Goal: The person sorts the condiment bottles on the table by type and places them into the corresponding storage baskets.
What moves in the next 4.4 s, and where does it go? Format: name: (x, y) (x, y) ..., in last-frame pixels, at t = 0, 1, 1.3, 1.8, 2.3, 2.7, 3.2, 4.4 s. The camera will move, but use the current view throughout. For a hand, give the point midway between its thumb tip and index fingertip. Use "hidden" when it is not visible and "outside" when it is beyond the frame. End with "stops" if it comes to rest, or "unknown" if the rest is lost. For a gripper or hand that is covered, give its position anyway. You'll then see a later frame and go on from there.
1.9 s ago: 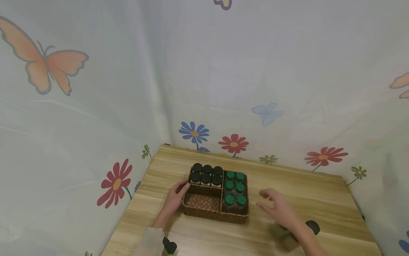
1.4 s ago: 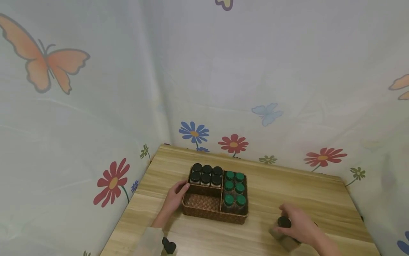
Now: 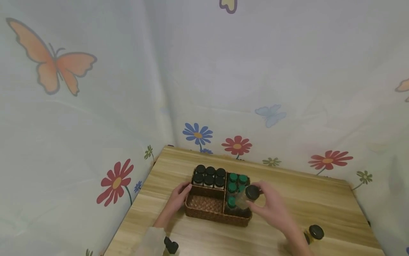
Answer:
black-lidded glass jar of dark spice: (247, 196) (196, 197) stops
right hand: (243, 193) (192, 193) (190, 194) (190, 193) (190, 192) (189, 192) (191, 192) (275, 204)

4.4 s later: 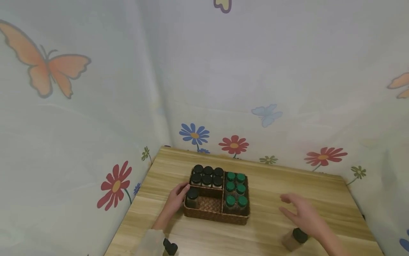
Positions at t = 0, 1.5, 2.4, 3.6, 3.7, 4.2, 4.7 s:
black-lidded glass jar with yellow contents: hidden (310, 226) (275, 190) (207, 198) stops
right hand: (272, 201) (300, 224) (269, 186) (202, 194) stops

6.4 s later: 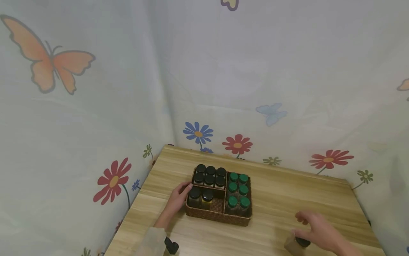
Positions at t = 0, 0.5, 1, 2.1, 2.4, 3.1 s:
black-lidded glass jar of light brown powder: (297, 244) (298, 242) (289, 235) (226, 196) (222, 196) (218, 200)
right hand: (286, 221) (288, 239) (280, 230) (221, 190) (216, 191) (212, 198)

